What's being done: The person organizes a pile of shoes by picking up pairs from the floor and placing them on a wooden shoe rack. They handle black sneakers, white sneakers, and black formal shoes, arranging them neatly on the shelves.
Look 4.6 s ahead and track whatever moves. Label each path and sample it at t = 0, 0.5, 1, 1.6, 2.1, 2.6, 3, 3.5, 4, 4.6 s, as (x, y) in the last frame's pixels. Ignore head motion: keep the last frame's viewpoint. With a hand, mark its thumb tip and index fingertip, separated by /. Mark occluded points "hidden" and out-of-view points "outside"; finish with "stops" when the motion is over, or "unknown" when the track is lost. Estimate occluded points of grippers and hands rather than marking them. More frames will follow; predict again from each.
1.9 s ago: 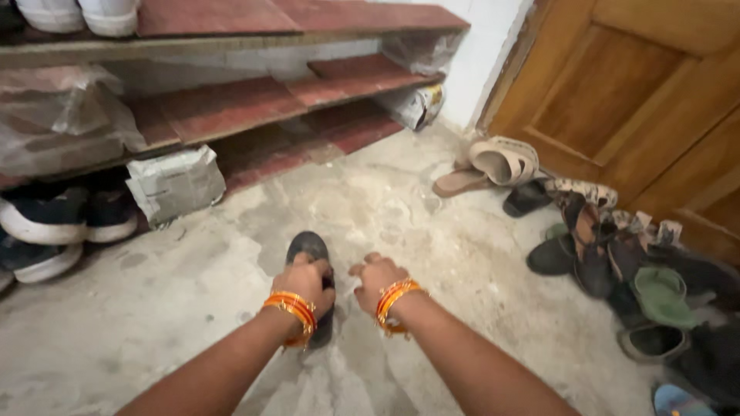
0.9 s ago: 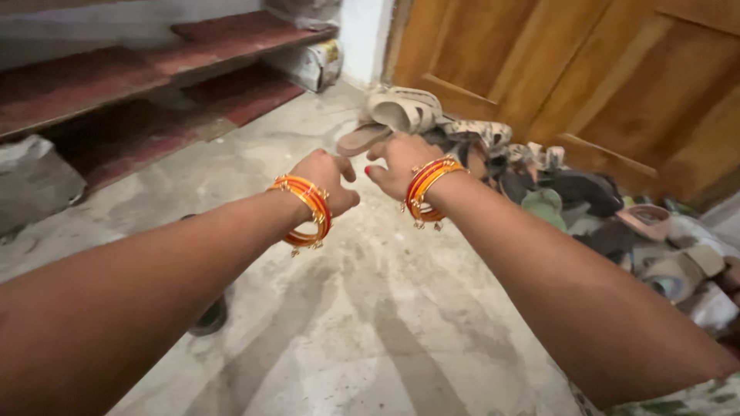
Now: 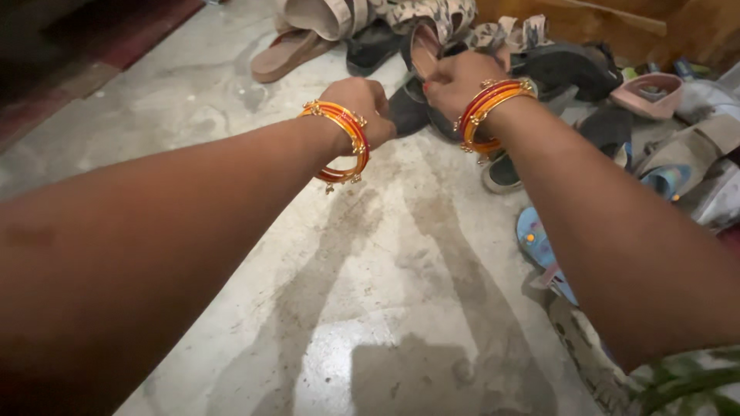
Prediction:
black strap school shoe (right of pair): (499, 164) (499, 164) (499, 164) (499, 164) (499, 152) (497, 160) (502, 143) (508, 130) (470, 120) (303, 88)
green slide slipper: (512, 121) (512, 121) (512, 121) (506, 131) (518, 123) (530, 129) (557, 127) (552, 114) (548, 102) (548, 102)
left hand: (382, 128)/(378, 113) (425, 158)/(422, 145) (437, 173)/(437, 162) (434, 181)/(435, 171) (430, 182)/(431, 172) (423, 186)/(423, 176) (422, 177)/(422, 165) (410, 152)/(409, 138) (406, 143)/(403, 123) (307, 142)/(307, 71)
right hand: (428, 87)/(431, 83) (442, 128)/(446, 119) (451, 144)/(449, 132) (458, 158)/(457, 137) (471, 159)/(451, 125) (484, 171)/(479, 133) (481, 163)/(520, 115) (485, 136)/(528, 91) (442, 124)/(477, 78) (316, 149)/(316, 67)

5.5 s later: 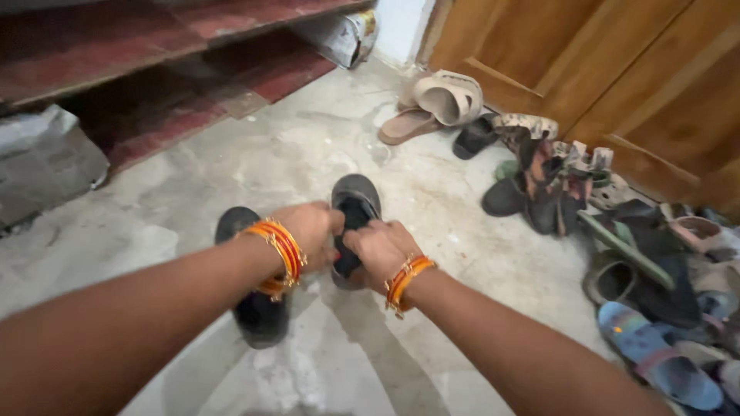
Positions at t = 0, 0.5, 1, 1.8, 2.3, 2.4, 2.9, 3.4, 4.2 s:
black strap school shoe (left of pair): (251, 281) (254, 253) (259, 250) (258, 244) (244, 235) (227, 233) (161, 196) (34, 42) outside
black strap school shoe (right of pair): (355, 229) (309, 238) (313, 239) (310, 242) (288, 237) (272, 233) (193, 191) outside outside
left hand: (334, 259)/(336, 231) (291, 299)/(279, 287) (268, 325)/(279, 296) (243, 323)/(254, 290) (221, 300)/(234, 290) (204, 297)/(219, 285) (107, 268)/(133, 239) outside outside
right hand: (357, 281)/(352, 252) (322, 297)/(314, 289) (289, 322)/(309, 283) (283, 314)/(294, 284) (261, 308)/(275, 275) (243, 304)/(261, 271) (181, 262)/(191, 217) (70, 123)/(77, 63) outside

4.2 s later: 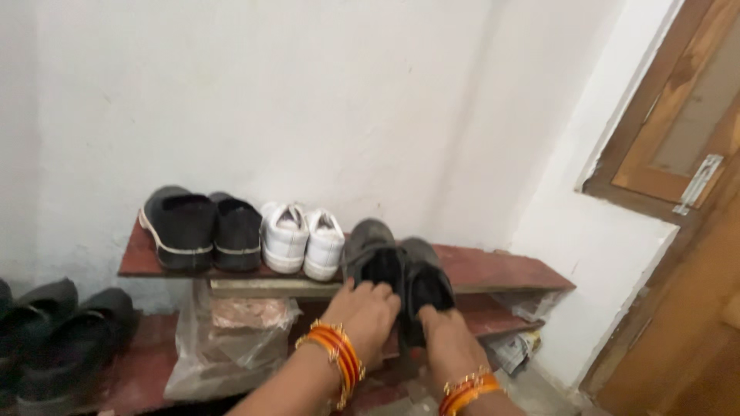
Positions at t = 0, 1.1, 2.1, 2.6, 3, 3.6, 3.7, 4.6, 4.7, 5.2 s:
black strap school shoe (left of pair): (372, 266) (367, 276) (358, 270) (348, 259) (344, 258) (342, 252) (342, 255) (289, 243) stops
black strap school shoe (right of pair): (425, 283) (401, 283) (391, 274) (386, 271) (384, 259) (363, 257) (358, 261) (301, 263) stops
left hand: (386, 352)/(390, 312) (383, 324)/(373, 269) (374, 314)/(361, 252) (361, 303)/(361, 256) (364, 302)/(362, 254) (361, 269)/(366, 242) (359, 270)/(366, 244) (293, 314)/(284, 244) (289, 309)/(279, 245) (212, 246)/(128, 193)
right hand: (428, 363)/(419, 319) (422, 310)/(415, 282) (404, 309)/(440, 258) (409, 301)/(420, 285) (407, 278)/(425, 248) (374, 290)/(413, 239) (367, 291)/(403, 237) (302, 293)/(304, 251) (301, 293)/(304, 252) (281, 305)/(262, 249)

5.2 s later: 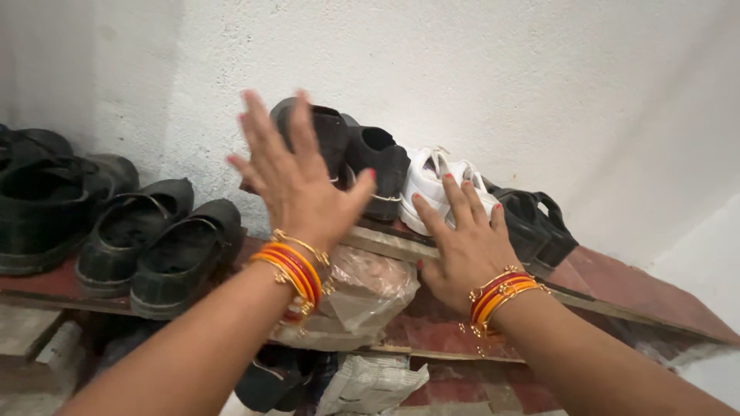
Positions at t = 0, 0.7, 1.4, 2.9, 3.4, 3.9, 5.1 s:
black strap school shoe (left of pair): (516, 225) (516, 225) (516, 225) (516, 225) (516, 225) (516, 225) (498, 214)
black strap school shoe (right of pair): (550, 232) (550, 232) (550, 232) (550, 232) (550, 232) (550, 232) (521, 209)
white sneaker (left of pair): (425, 188) (425, 188) (425, 188) (425, 188) (410, 171) (409, 170) (408, 185)
white sneaker (right of pair): (471, 194) (471, 194) (471, 194) (423, 168) (458, 183) (458, 200) (455, 193)
black sneaker with white trim (left of pair): (312, 139) (287, 132) (268, 114) (284, 143) stops
black sneaker with white trim (right of pair): (375, 171) (357, 164) (338, 144) (340, 164) stops
left hand: (366, 178)/(298, 90) (346, 203)/(327, 119) (305, 182)/(324, 115) (399, 226)/(423, 147) (447, 228)/(456, 173) (427, 212)/(444, 187) (471, 277)/(485, 241)
right hand: (427, 265)/(416, 194) (439, 271)/(420, 195) (389, 248)/(379, 175) (398, 183)/(428, 146) (458, 231)/(460, 182) (465, 219)/(471, 197) (500, 249)/(534, 210)

